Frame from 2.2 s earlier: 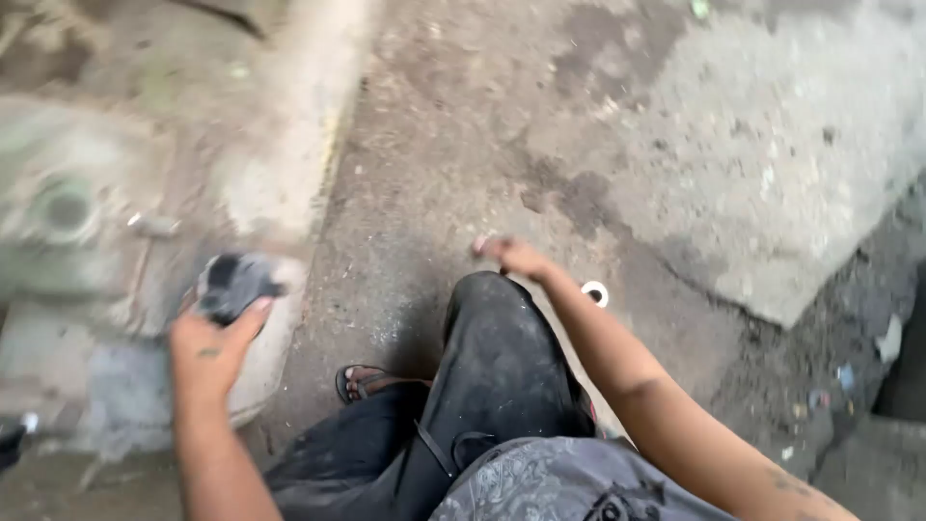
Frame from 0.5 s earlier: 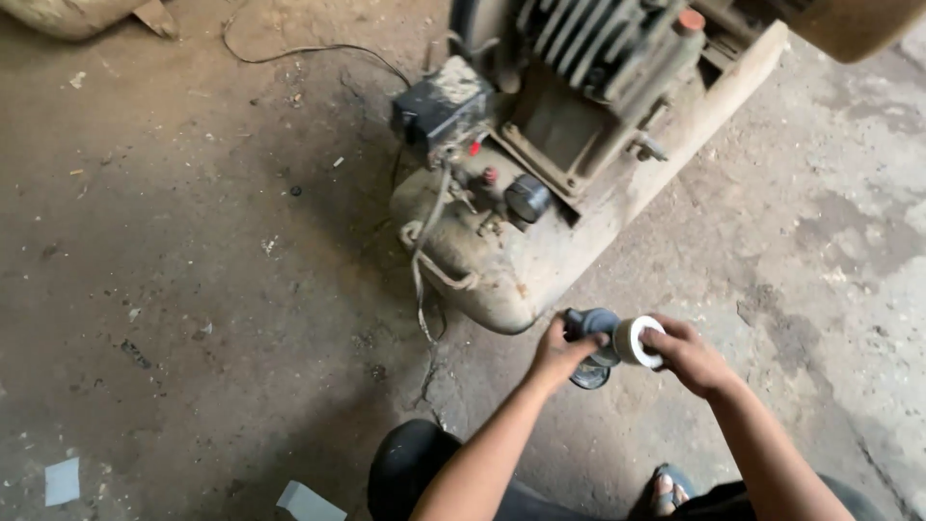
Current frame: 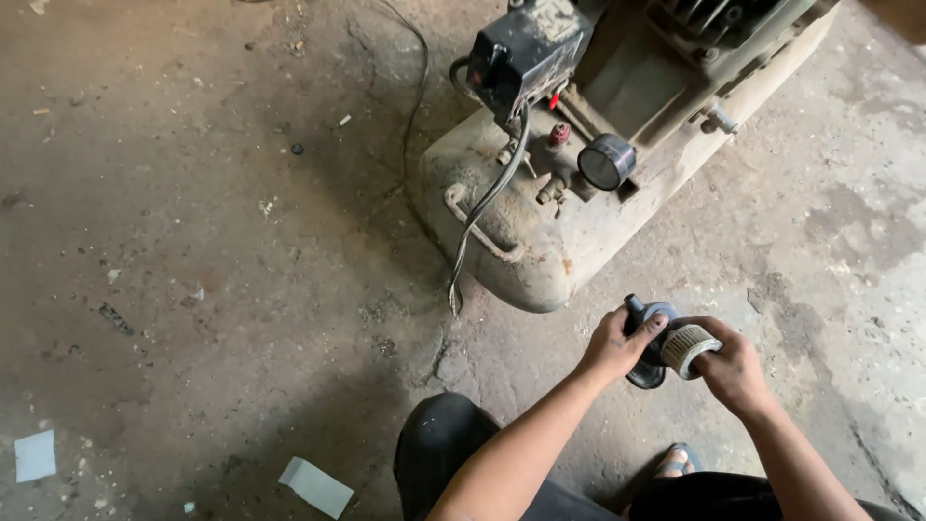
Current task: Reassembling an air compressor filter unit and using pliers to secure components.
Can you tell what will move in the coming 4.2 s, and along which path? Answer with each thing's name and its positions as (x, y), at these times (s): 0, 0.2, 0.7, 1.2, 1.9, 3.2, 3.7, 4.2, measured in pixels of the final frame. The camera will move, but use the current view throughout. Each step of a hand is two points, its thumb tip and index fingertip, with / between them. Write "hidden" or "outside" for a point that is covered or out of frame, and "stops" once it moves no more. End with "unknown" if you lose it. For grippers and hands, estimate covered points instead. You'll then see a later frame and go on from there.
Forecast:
black round air filter housing: (654, 324) (691, 322) (668, 333) (712, 349) (723, 352) (689, 344) (698, 368) (688, 370)
white pleated filter element: (689, 349) (736, 340) (734, 355) (792, 366) (818, 377) (782, 375) (777, 368) (748, 373)
round ribbed filter cover: (645, 372) (647, 346) (695, 340) (747, 334) (657, 305) (696, 317) (712, 338) (727, 360)
left hand: (664, 316)/(655, 323) (651, 340)/(630, 307) (655, 307)/(676, 314) (694, 316)/(708, 319) (657, 316)/(663, 301) (683, 332)/(710, 349) (686, 344)/(716, 371) (678, 335)/(706, 365)
right hand: (693, 353)/(676, 329) (726, 344)/(715, 323) (740, 353)/(722, 349) (788, 364)/(771, 371) (756, 371)/(747, 356) (732, 372)/(734, 347) (737, 367)/(754, 349) (773, 348)/(752, 358)

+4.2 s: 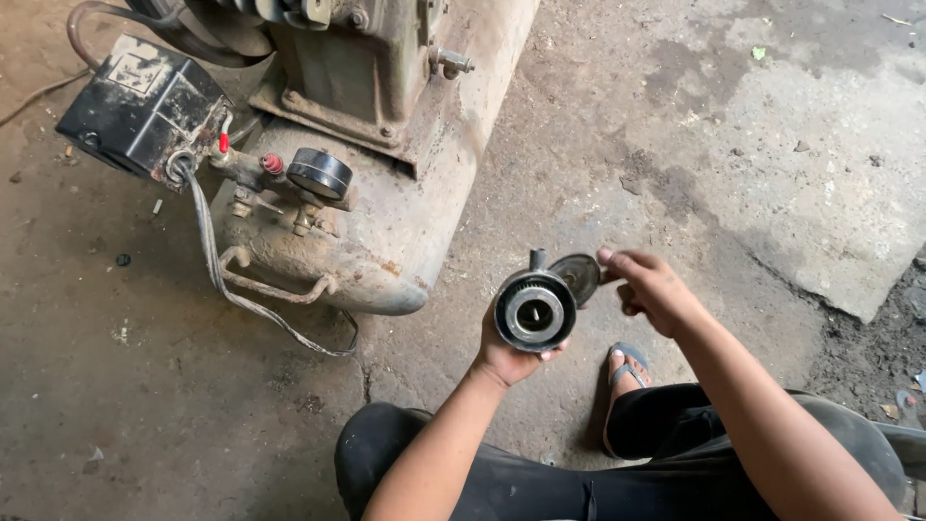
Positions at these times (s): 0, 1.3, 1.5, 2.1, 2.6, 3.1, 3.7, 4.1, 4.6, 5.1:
black round air filter housing: (535, 310) (538, 305) (529, 295) (541, 295) (539, 296) (539, 299) (543, 300) (542, 300) (530, 294) (522, 292)
round ribbed filter cover: (574, 278) (545, 306) (537, 296) (550, 296) (547, 297) (549, 299) (554, 299) (554, 300) (542, 293) (534, 292)
small wing nut: hidden hidden hidden (562, 294) (558, 295) (560, 299) (566, 301) (565, 300) (545, 293) (538, 292)
left hand: (515, 282)/(547, 298) (515, 290)/(541, 279) (498, 289)/(529, 277) (517, 296)/(553, 278) (515, 293)/(551, 275) (513, 292)/(547, 281) (521, 293)/(544, 286) (518, 291)/(535, 294) (510, 286)/(521, 297) (501, 288)/(508, 300)
right hand: (599, 251)/(597, 263) (537, 358)/(561, 250) (614, 299)/(597, 271) (565, 293)/(564, 286) (570, 302)/(562, 287) (565, 310)/(559, 289) (571, 309)/(568, 293) (567, 299)/(571, 302) (585, 310)/(568, 285) (571, 319)/(572, 320)

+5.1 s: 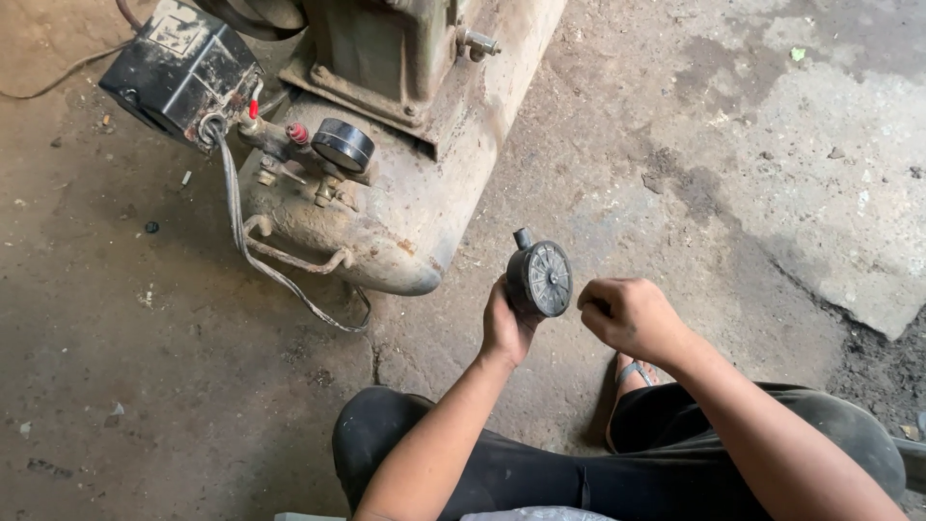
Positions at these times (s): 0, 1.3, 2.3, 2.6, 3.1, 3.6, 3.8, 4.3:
black round air filter housing: (535, 278) (551, 286) (547, 285) (548, 283) (552, 283) (548, 281) (555, 291) (583, 283)
round ribbed filter cover: (547, 278) (564, 288) (574, 285) (575, 286) (566, 288) (561, 285) (564, 296) (598, 287)
left hand: (515, 272)/(521, 285) (540, 258)/(547, 271) (574, 311)/(518, 262) (578, 313)/(524, 267) (561, 281)/(537, 268) (536, 273)/(534, 272) (537, 280)/(540, 279) (583, 290)/(568, 275)
right hand: (582, 307)/(583, 309) (568, 292)/(574, 285) (571, 295)/(568, 300) (568, 281)/(564, 302) (574, 285)/(573, 308) (560, 306)/(572, 283) (564, 306)/(579, 304) (601, 284)/(605, 310)

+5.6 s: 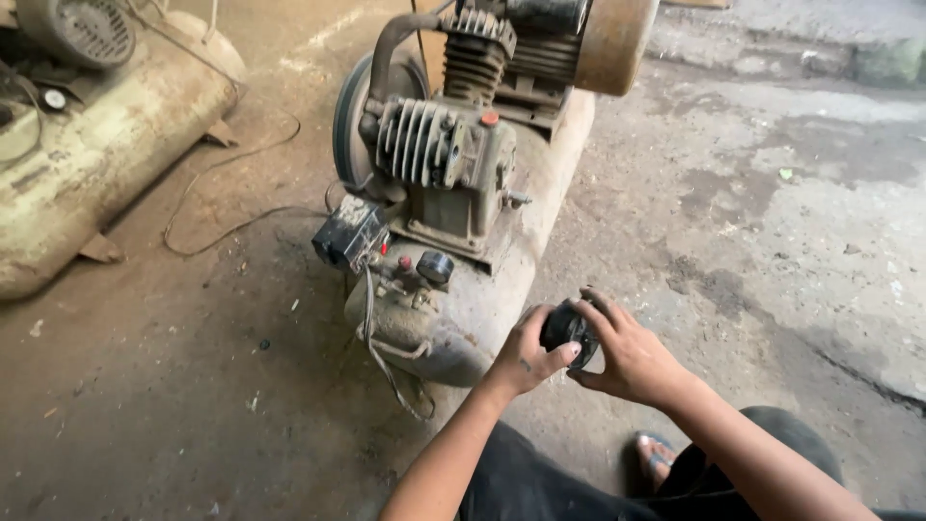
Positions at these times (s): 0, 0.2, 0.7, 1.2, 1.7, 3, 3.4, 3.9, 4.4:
black round air filter housing: (569, 334) (569, 290) (547, 54) (542, 46) (538, 55) (530, 51) (531, 52) (538, 47) (526, 46)
round ribbed filter cover: (583, 339) (580, 294) (559, 56) (554, 50) (547, 58) (538, 54) (539, 55) (549, 50) (536, 49)
left hand: (584, 347)/(565, 320) (548, 297)/(533, 264) (501, 305)/(493, 288) (503, 306)/(494, 288) (504, 304)/(494, 285) (500, 298)/(493, 286) stops
right hand: (574, 377)/(572, 301) (576, 327)/(573, 250) (545, 94)/(560, 16) (544, 90)/(541, 14) (553, 39)/(552, 29) (540, 80)/(530, 19) (524, 95)/(524, 35) (561, 5)/(567, 19) (522, 75)/(529, 17)

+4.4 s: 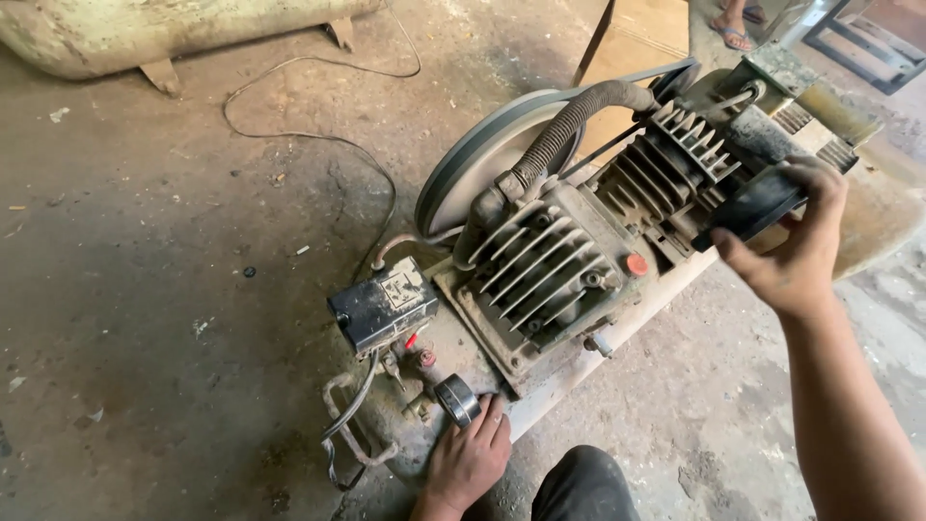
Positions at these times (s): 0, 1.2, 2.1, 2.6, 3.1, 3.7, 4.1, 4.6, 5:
black round air filter housing: (755, 205) (776, 202) (749, 209) (745, 208) (753, 206) (760, 202) stops
round ribbed filter cover: (767, 219) (788, 218) (759, 223) (755, 222) (763, 219) (772, 215) (770, 219) (767, 219) (774, 213)
right hand: (720, 234)/(789, 173) (754, 270)/(889, 178) (705, 246)/(796, 180) (705, 250)/(786, 177) (789, 192)/(762, 195) (719, 242)/(808, 167) (794, 186)/(758, 194) (712, 250)/(803, 167) (730, 239)/(802, 164)

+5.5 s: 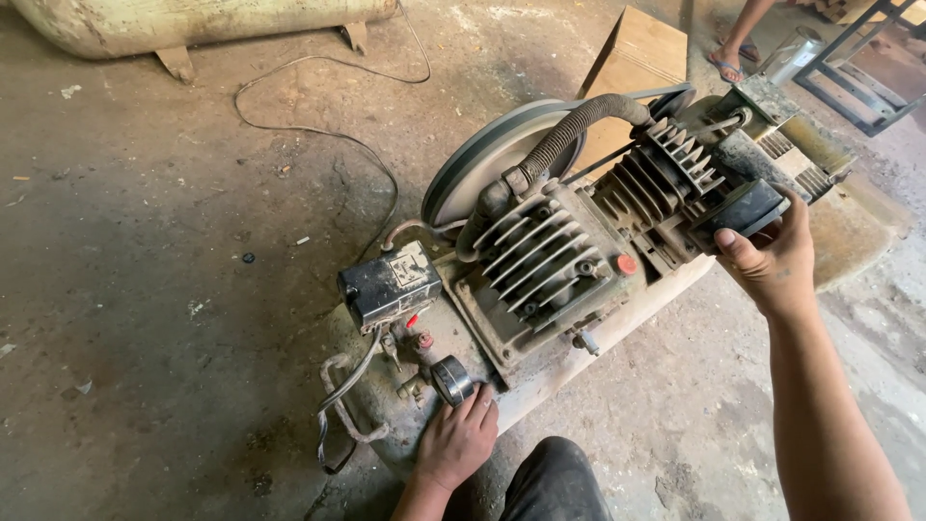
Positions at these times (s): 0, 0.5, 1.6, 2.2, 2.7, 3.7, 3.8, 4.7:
right hand: (724, 234)/(766, 187) (796, 217)/(776, 219) (688, 251)/(752, 185) (714, 227)/(760, 180) (791, 243)/(792, 222) (735, 217)/(750, 208) (741, 215)/(761, 228) (692, 248)/(771, 191)

